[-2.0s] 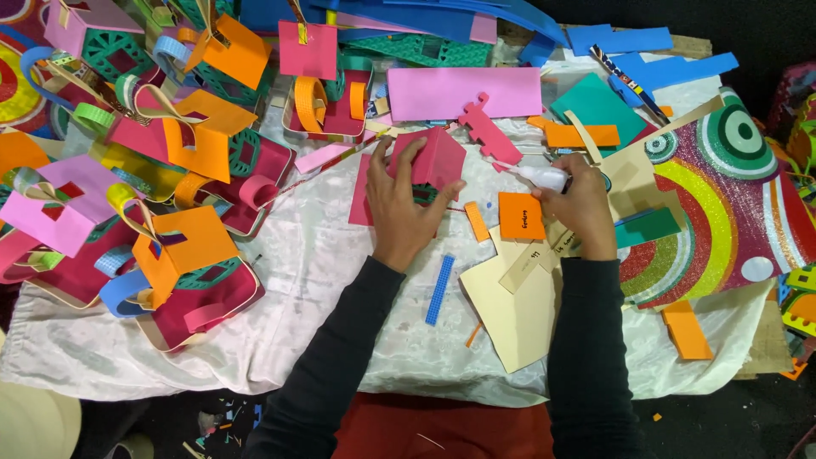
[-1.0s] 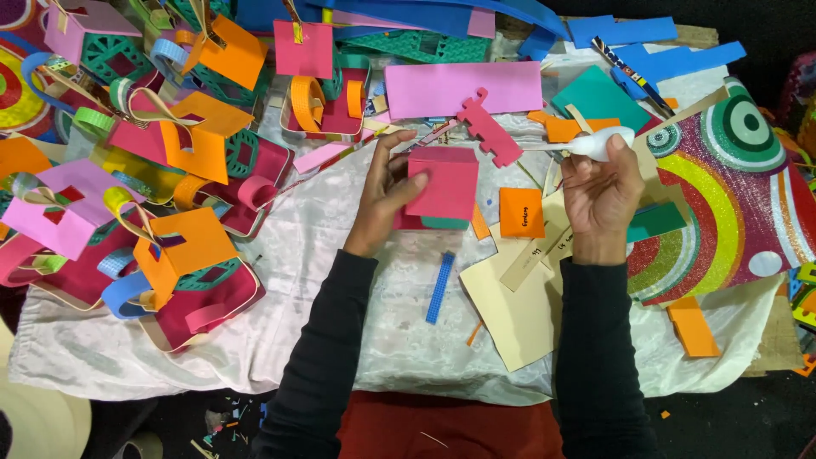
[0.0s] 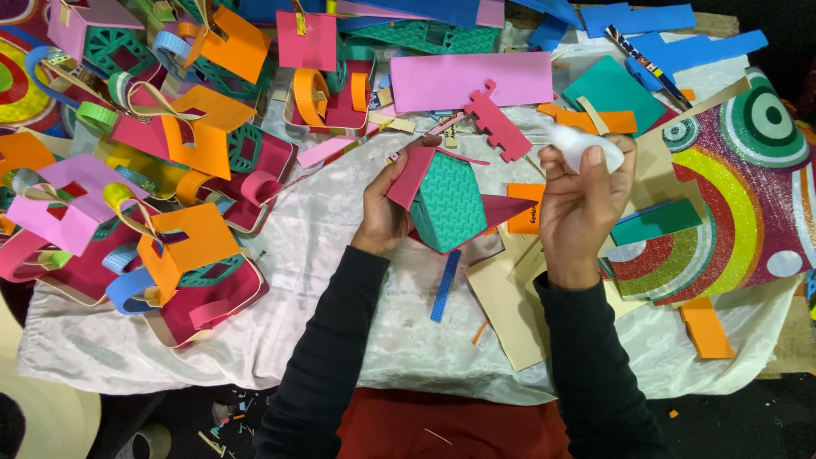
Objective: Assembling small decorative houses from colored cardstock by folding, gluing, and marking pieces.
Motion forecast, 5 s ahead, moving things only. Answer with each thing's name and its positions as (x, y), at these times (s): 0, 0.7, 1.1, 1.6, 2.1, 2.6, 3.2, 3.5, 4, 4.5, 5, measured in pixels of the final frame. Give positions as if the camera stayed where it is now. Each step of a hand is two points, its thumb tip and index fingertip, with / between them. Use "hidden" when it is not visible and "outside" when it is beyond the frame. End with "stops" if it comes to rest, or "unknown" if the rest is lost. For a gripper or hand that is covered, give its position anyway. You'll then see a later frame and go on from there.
pink and green craft house: (444, 198) (459, 191) (466, 189) (463, 198) (457, 207) (456, 207) (453, 206) (467, 201) (464, 200) (465, 202) (473, 210)
white glue bottle: (584, 148) (567, 148) (541, 154) (541, 154) (541, 154) (541, 154) (541, 154) (541, 154) (541, 154) (547, 151) (551, 149)
left hand: (401, 156)/(433, 136) (415, 163)/(419, 137) (424, 170)/(430, 134) (440, 189)/(447, 157) (440, 191)/(451, 166) (441, 193)/(453, 171) (440, 195)/(452, 173) (441, 190)/(447, 161) (429, 193)/(444, 180) (454, 220)/(452, 139) (470, 226)/(466, 185)
right hand: (602, 149)/(605, 142) (557, 156)/(582, 152) (498, 230)/(500, 162) (496, 197)/(486, 175) (464, 216)/(468, 192) (468, 211)/(471, 197) (467, 206)/(470, 200) (511, 182)/(522, 140) (509, 222)/(518, 204) (537, 153)/(532, 144) (543, 151)/(576, 137)

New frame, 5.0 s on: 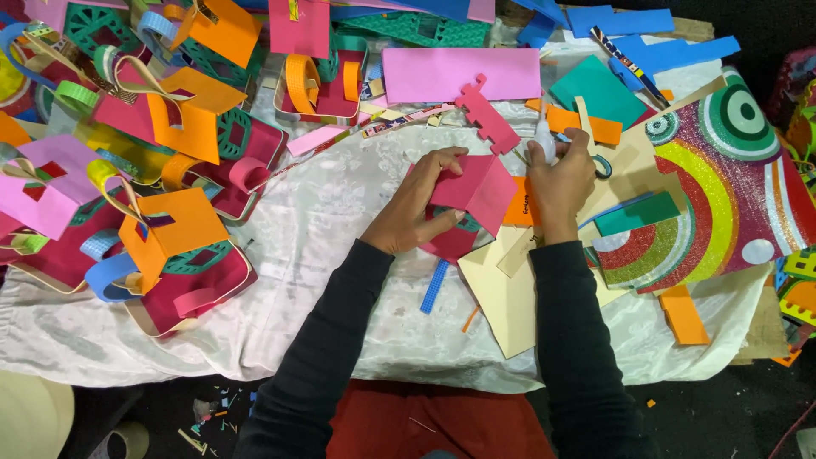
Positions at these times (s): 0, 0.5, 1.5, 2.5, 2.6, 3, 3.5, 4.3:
pink and green craft house: (467, 200) (430, 169) (449, 182) stops
white glue bottle: (546, 140) (567, 130) (572, 151) (561, 150) (564, 150) (573, 152) (566, 154) (558, 170)
left hand: (464, 216)/(461, 176) (439, 175)/(421, 143) (454, 177)/(447, 161) (454, 179)/(447, 162) (455, 180)/(447, 161) (458, 183)/(449, 164) stops
right hand: (533, 145)/(565, 132) (577, 129)/(577, 124) (599, 146)/(579, 147) (576, 145)/(573, 145) (582, 145)/(580, 143) (598, 154)/(592, 142) (588, 158)/(582, 144) (575, 177)/(578, 156)

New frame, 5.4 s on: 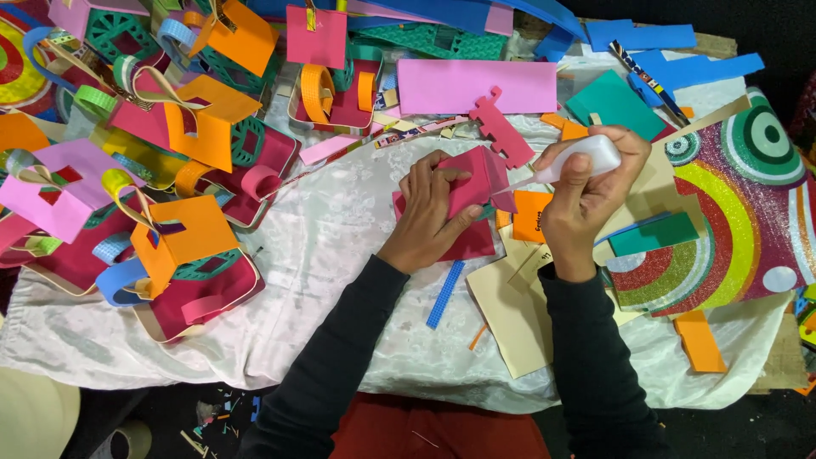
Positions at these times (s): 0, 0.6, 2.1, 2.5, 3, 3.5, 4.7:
white glue bottle: (581, 161) (579, 151) (592, 168) (583, 175) (572, 180) (572, 186) (554, 155)
left hand: (479, 205)/(467, 181) (481, 204)/(470, 179) (475, 206)/(466, 180) (476, 204)/(470, 184) (476, 205)/(470, 184) (476, 206)/(469, 184) (488, 224)/(471, 177)
right hand: (588, 157)/(601, 128) (607, 134)/(598, 124) (599, 161)/(616, 144) (591, 169)/(611, 141) (575, 179)/(595, 153) (578, 187)/(599, 159) (545, 154)/(569, 154)

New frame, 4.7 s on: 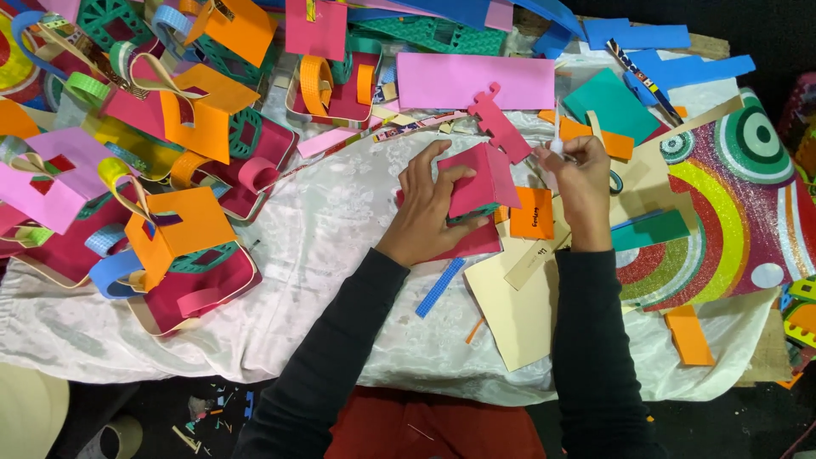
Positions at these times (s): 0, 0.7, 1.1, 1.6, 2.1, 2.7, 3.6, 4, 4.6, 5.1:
pink and green craft house: (469, 193) (468, 192) (468, 193) (467, 193) (467, 192) (467, 193) (472, 192) (471, 199) (463, 170) (461, 169)
white glue bottle: (556, 150) (567, 157) (567, 157) (567, 157) (567, 157) (567, 157) (567, 157) (547, 167) (597, 147) (550, 191)
left hand: (489, 220)/(472, 173) (473, 200)/(489, 192) (478, 203)/(492, 195) (480, 202)/(493, 194) (480, 204)/(494, 194) (479, 203)/(495, 193) (485, 219)/(470, 163) (460, 225)/(448, 153) (456, 173)/(443, 154) (432, 167)/(458, 153)
right hand: (546, 150)/(569, 150) (499, 220)/(496, 176) (503, 193)/(498, 177) (497, 194)/(493, 168) (496, 195)/(492, 166) (494, 194)/(490, 151) (519, 165)/(519, 135) (556, 152)/(572, 150) (577, 145)/(589, 136) (507, 192)/(503, 163)

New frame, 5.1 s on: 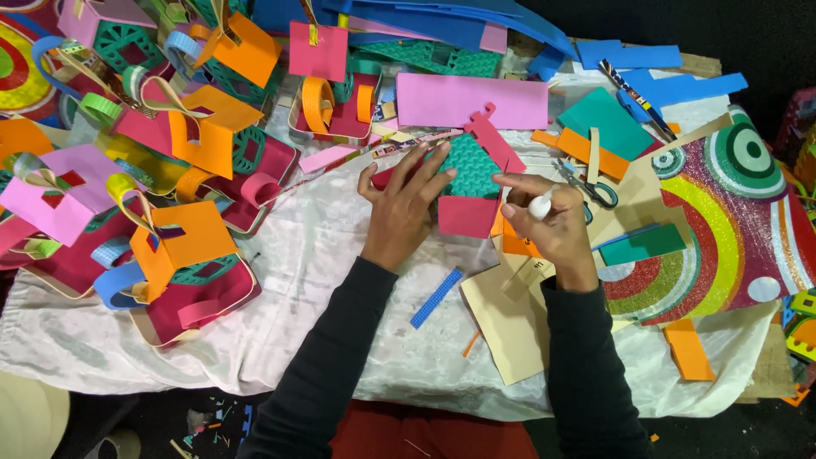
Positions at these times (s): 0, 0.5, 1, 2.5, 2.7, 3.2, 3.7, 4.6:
pink and green craft house: (459, 185) (445, 165) (486, 205) (484, 214) (481, 218) (479, 221) stops
white glue bottle: (542, 205) (556, 192) (585, 158) (604, 163) (588, 178) (562, 193) stops
left hand: (432, 183)/(457, 169) (431, 176)/(426, 153) (482, 232)/(425, 145) (437, 208)/(461, 175) (442, 207)/(458, 179) (443, 205)/(458, 184) (447, 209)/(461, 189) (455, 213)/(465, 192)
right hand: (504, 207)/(500, 179) (524, 188)/(518, 155) (588, 148)/(594, 144) (635, 151)/(599, 160) (612, 161)/(578, 169) (570, 177)/(552, 176) (572, 181)/(562, 178) (591, 190)/(571, 183)

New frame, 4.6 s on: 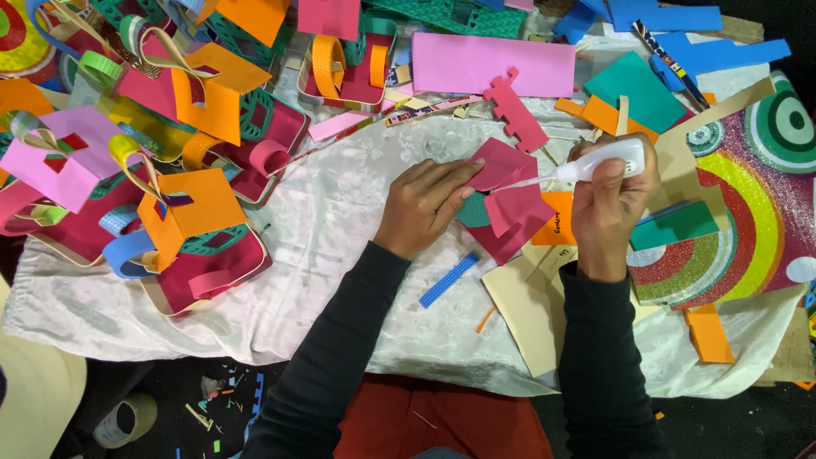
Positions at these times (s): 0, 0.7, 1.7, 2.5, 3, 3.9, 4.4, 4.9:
pink and green craft house: (501, 199) (501, 197) (449, 138) (449, 140) (449, 137) stops
white glue bottle: (603, 162) (625, 156) (617, 142) (586, 177) (576, 187) (562, 198) (558, 203) (555, 208)
left hand: (473, 185)/(484, 162) (478, 193)/(478, 164) (480, 187)/(438, 166) (463, 178)/(437, 171) (467, 180)/(441, 169) stops
right hand: (624, 161)/(601, 154) (655, 151)/(632, 142) (657, 135)/(618, 128) (589, 182)/(583, 157) (564, 192)/(569, 168) (539, 204)/(554, 179) (535, 210)/(552, 187) (531, 215)/(548, 190)

